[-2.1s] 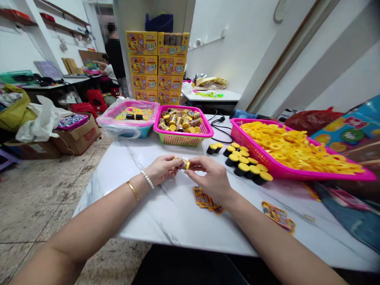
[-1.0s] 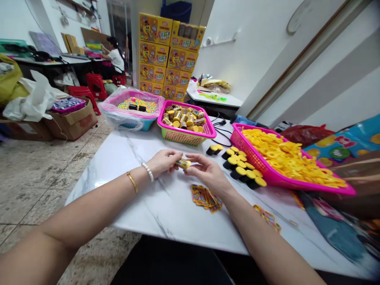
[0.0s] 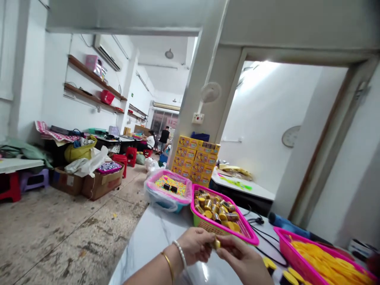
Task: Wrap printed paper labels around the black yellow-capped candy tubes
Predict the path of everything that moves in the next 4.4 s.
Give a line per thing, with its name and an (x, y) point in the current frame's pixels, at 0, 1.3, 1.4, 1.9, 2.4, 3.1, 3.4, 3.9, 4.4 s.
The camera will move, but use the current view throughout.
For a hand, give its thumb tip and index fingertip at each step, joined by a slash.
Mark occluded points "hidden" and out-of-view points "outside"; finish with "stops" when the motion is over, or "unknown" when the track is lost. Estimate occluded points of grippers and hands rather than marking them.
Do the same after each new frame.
black yellow-capped candy tube: hidden (258, 268) (254, 258) outside outside stops
printed paper label: hidden hidden hidden outside outside outside (254, 278) outside (248, 283)
left hand: (218, 234)/(210, 240) outside outside outside outside (240, 277)/(239, 282) (238, 268)/(238, 278) (247, 278)/outside (252, 283)/(244, 284)
right hand: (217, 247)/(217, 240) (249, 260)/(256, 250) (251, 265)/(251, 258) outside outside outside (253, 279)/outside (254, 283)/outside outside

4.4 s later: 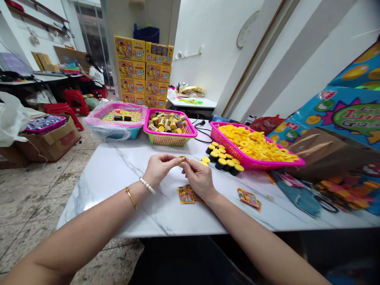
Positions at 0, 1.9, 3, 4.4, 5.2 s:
black yellow-capped candy tube: (205, 161) hidden (187, 157) (176, 167) (177, 166)
printed paper label: (183, 160) (170, 161) (173, 156) (175, 166) (177, 165)
left hand: (184, 158)/(180, 161) (173, 156)/(171, 158) (174, 159)/(175, 157) (182, 174)/(180, 168) (182, 170)/(184, 165)

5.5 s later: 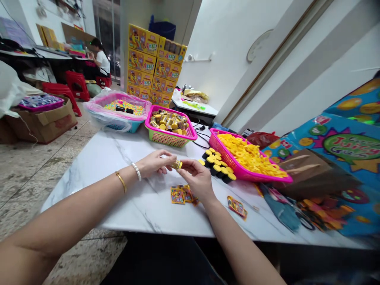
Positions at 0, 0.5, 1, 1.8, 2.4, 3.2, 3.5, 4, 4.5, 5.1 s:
printed paper label: hidden hidden hidden hidden hidden hidden hidden (193, 188) (190, 180) (184, 172)
left hand: (180, 161)/(176, 161) (177, 166)/(171, 166) (177, 167)/(176, 165) (179, 166)/(175, 169) (178, 159)/(174, 174) (182, 176)/(177, 175) (176, 190)/(177, 193) (180, 184)/(178, 185) (189, 180)/(182, 181) (180, 169)/(178, 176)
right hand: (177, 170)/(180, 163) (175, 168)/(178, 164) (180, 163)/(177, 165) (177, 168)/(177, 168) (175, 171)/(176, 165) (180, 128)/(183, 120) (189, 152)/(187, 152) (199, 185)/(195, 182) (189, 183)/(190, 198) (188, 172)/(185, 177)

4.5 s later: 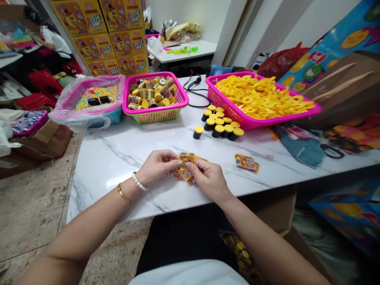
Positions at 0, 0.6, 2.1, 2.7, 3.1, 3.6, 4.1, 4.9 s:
black yellow-capped candy tube: (198, 132) (198, 132) (198, 132) (196, 132) (187, 137) (179, 140) (177, 145) (169, 153)
printed paper label: (186, 159) (178, 153) (177, 157) (172, 152) (168, 146) (166, 145) (169, 146) (166, 152)
left hand: (184, 161)/(179, 162) (173, 152)/(174, 158) (179, 154)/(175, 157) (171, 152)/(171, 153) (168, 144)/(168, 146) (166, 143)/(167, 144) (168, 144)/(168, 148) (172, 149)/(172, 149)
right hand: (186, 162)/(192, 175) (182, 153)/(182, 157) (179, 160)/(180, 170) (199, 136)/(195, 129) (188, 138)/(188, 131) (180, 145)/(182, 136) (178, 150)/(180, 143) (173, 156)/(170, 150)

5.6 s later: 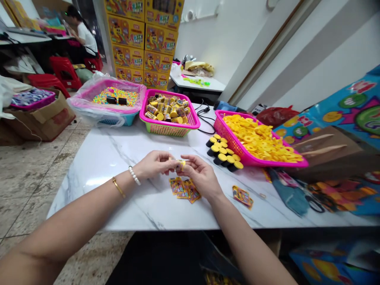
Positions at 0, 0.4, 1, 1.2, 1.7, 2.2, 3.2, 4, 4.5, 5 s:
black yellow-capped candy tube: (179, 165) (174, 171) (176, 171) (177, 168) (172, 171) (170, 174) hidden hidden hidden hidden
printed paper label: (177, 165) (173, 171) (176, 170) (178, 167) (174, 170) (171, 173) hidden hidden hidden hidden
black yellow-capped candy tube: hidden hidden hidden hidden hidden hidden (212, 152) (201, 154) (192, 152) (192, 152)
printed paper label: hidden hidden hidden hidden hidden hidden (179, 188) (176, 174) (173, 170) (180, 157)
left hand: (182, 163)/(176, 168) (181, 161)/(174, 170) (182, 158)/(177, 173) (182, 160)/(180, 172) (180, 156)/(176, 174) (180, 157)/(175, 176) (181, 187)/(178, 178) (176, 169)/(179, 173) (175, 164)/(177, 156) (174, 153)/(174, 160)
right hand: (184, 166)/(181, 157) (182, 173)/(179, 161) (181, 173)/(181, 166) (185, 168)/(186, 167) (180, 173)/(180, 167) (175, 177)/(172, 172) (212, 152)/(214, 146) (199, 156)/(195, 151) (180, 160)/(179, 162) (185, 153)/(186, 167)

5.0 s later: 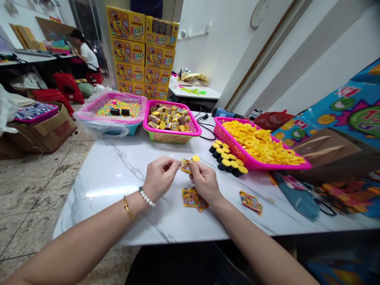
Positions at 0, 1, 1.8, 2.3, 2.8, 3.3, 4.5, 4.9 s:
black yellow-capped candy tube: (195, 159) (195, 159) (186, 162) (185, 165) (187, 164) (178, 167) (179, 173) (178, 176)
printed paper label: (186, 165) (175, 168) (174, 162) (174, 164) (177, 163) (176, 167) (179, 173) (178, 176)
left hand: (180, 162)/(180, 168) (176, 164)/(176, 168) (172, 161)/(174, 161) (173, 161)/(174, 161) (180, 161)/(175, 157) (185, 176)/(182, 168) (183, 164)/(178, 173) (182, 161)/(181, 174)
right hand: (191, 162)/(192, 176) (192, 162)/(192, 152) (188, 160)/(188, 160) (185, 163)/(188, 163) (186, 168)/(191, 161) (182, 174)/(182, 165) (181, 180)/(182, 169) (181, 182)/(183, 178)

